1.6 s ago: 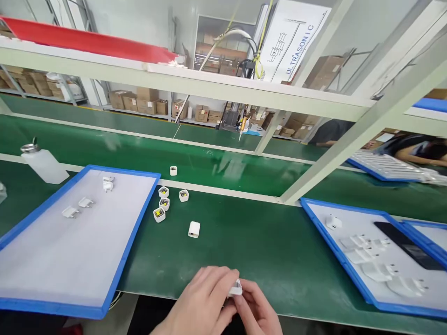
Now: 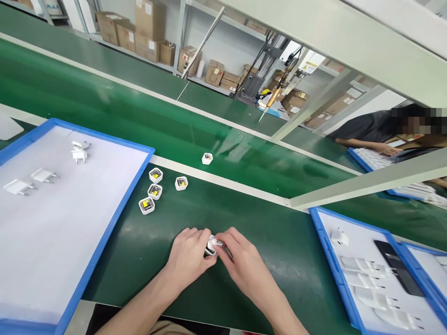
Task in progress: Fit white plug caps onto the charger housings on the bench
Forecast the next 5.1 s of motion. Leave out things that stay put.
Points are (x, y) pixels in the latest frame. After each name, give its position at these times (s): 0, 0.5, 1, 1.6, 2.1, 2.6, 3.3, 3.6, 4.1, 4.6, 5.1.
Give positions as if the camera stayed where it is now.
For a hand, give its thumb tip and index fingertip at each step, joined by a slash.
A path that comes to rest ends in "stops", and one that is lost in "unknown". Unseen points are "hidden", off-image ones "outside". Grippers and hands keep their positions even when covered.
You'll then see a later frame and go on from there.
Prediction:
white charger housing: (210, 248) (211, 248) (211, 244) (213, 243) (299, 252) (410, 289) hidden hidden hidden hidden hidden
white two-pin plug cap: (213, 243) (214, 244) (215, 244) (214, 245) (306, 257) (430, 298) hidden hidden hidden hidden hidden
white charger housing: (207, 158) (207, 158) (207, 158) (207, 158) (207, 158) (207, 158) (207, 158) (290, 176) (217, 234) (220, 239) (215, 237)
white two-pin plug cap: hidden hidden hidden hidden hidden hidden hidden (58, 220) (51, 224) (242, 272) (219, 234)
left hand: (208, 246)/(206, 246) (213, 250)/(205, 250) (215, 249)/(205, 249) (217, 249)/(204, 250) (208, 254)/(206, 246) (210, 252)/(208, 250) (213, 244)/(211, 249) (212, 238)/(212, 240) (42, 231)/(52, 221) (232, 287)/(239, 252) (225, 244)/(221, 235)
right hand: (218, 244)/(214, 246) (224, 246)/(215, 248) (226, 242)/(216, 248) (224, 243)/(216, 250) (315, 258)/(310, 255) (426, 291)/(436, 302) (329, 222)/(330, 214) (277, 170)/(278, 174) (224, 232)/(227, 212) (240, 268)/(239, 260) (220, 238)/(224, 242)

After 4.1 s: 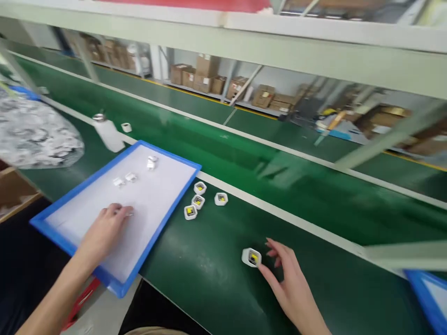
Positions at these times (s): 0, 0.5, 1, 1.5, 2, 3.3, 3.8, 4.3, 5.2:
white charger housing: (251, 258) (255, 267) (249, 264) (249, 263) (249, 262) (252, 272) outside outside hidden
white two-pin plug cap: (127, 212) (279, 315) (254, 262) (252, 262) (251, 264) (253, 263) (411, 330) outside hidden
white charger housing: (221, 198) (221, 198) (221, 198) (221, 198) (221, 198) (221, 198) (221, 198) (221, 198) (227, 207)
white charger housing: (126, 127) (126, 127) (126, 127) (126, 127) (126, 127) (126, 127) hidden hidden (208, 156)
left hand: (123, 215)/(127, 210) (265, 328)/(276, 289) (260, 277)/(256, 265) (257, 272)/(254, 264) (257, 269)/(250, 265) (253, 276)/(252, 251) unknown
right hand: (260, 262)/(265, 241) (277, 306)/(276, 299) (254, 266)/(259, 273) (259, 264)/(262, 275) (270, 267)/(262, 274) (256, 282)/(262, 253) (370, 331)/(390, 319) outside (223, 211)/(219, 205)

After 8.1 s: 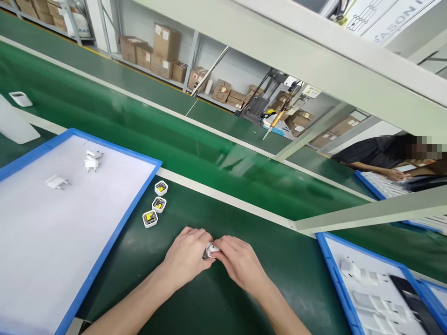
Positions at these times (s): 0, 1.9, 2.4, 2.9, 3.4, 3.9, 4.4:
white charger housing: (208, 252) (417, 303) hidden hidden hidden hidden hidden
white two-pin plug cap: (212, 248) (427, 307) hidden hidden hidden hidden hidden
white charger housing: (188, 266) (188, 266) (188, 266) (188, 266) (188, 266) (180, 259) (179, 260)
white two-pin plug cap: (57, 181) hidden hidden hidden (179, 281) (190, 265) (176, 257)
right hand: (215, 251)/(216, 254) (404, 294)/(415, 295) unknown

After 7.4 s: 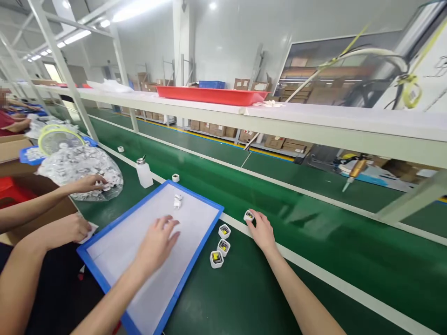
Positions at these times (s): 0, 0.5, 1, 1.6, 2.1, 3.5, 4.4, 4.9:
white charger housing: (249, 216) (275, 308) (282, 317) (281, 326) (285, 334) (281, 332) outside hidden
white two-pin plug cap: (182, 252) (223, 277) outside (287, 318) (287, 324) (283, 331) outside hidden
left hand: (178, 237)/(181, 231) (219, 274)/(228, 270) outside/(281, 301) (276, 332)/(278, 323) outside/(277, 331) outside outside unknown
right hand: (248, 219)/(249, 212) (275, 319)/(273, 296) outside/(305, 334) (286, 320)/(287, 326) (290, 325)/(289, 332) (287, 330)/outside outside unknown

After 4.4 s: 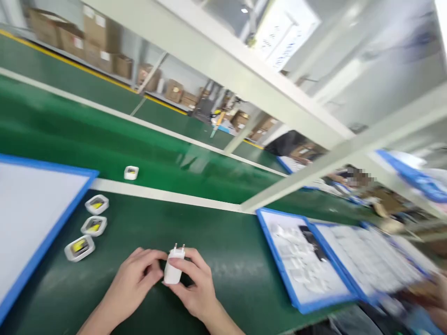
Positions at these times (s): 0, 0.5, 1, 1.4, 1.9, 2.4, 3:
white charger housing: (172, 271) (304, 231) (294, 242) hidden hidden hidden hidden
white two-pin plug cap: (177, 254) (309, 230) (301, 242) hidden hidden hidden hidden
white charger housing: (131, 172) (131, 172) (131, 172) (131, 172) (159, 227) (158, 257) (153, 260)
white two-pin plug cap: outside outside outside outside outside (144, 271) (157, 257)
right hand: (168, 281)/(170, 262) (301, 226)/(303, 222) (293, 237)/(296, 238) (183, 186)/(188, 175) (158, 229)/(156, 214) (170, 270)/(167, 255) (160, 257)/(156, 256)

